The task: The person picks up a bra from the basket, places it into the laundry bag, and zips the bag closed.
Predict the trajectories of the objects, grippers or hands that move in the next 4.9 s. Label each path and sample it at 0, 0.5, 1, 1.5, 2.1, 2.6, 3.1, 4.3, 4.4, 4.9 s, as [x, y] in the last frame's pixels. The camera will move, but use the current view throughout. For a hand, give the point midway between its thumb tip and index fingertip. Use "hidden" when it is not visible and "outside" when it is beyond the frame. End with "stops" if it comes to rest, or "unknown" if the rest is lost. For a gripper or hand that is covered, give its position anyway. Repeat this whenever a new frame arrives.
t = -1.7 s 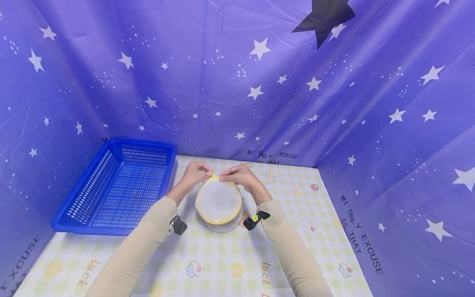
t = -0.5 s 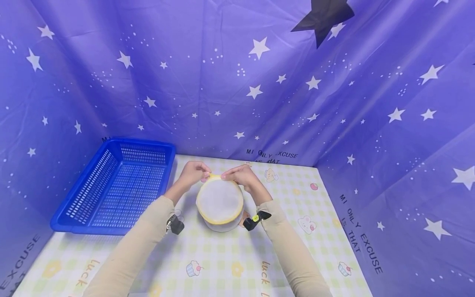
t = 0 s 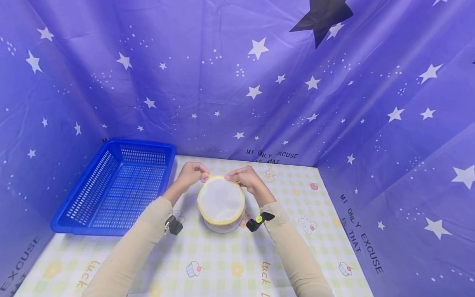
white mesh laundry bag with yellow trim: [221, 204] [222, 204] [222, 204] [223, 203] [222, 195] [223, 193] [220, 185] [216, 185] stops
left hand: [213, 175] [213, 175] [214, 175] [216, 173] [209, 174] [209, 176] [208, 168] [202, 168] stops
right hand: [231, 178] [233, 179] [234, 179] [236, 179] [242, 172] [243, 169] [241, 164] [240, 169] stops

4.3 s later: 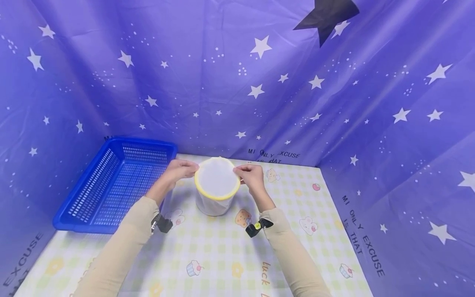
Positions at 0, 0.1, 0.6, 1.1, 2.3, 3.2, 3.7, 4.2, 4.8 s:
left hand: [203, 167] [203, 168] [201, 169] [201, 171] [205, 178] [203, 179] [203, 178] [208, 168] [217, 155]
right hand: [241, 169] [241, 169] [240, 169] [240, 170] [242, 176] [242, 174] [243, 171] [243, 166] [238, 156]

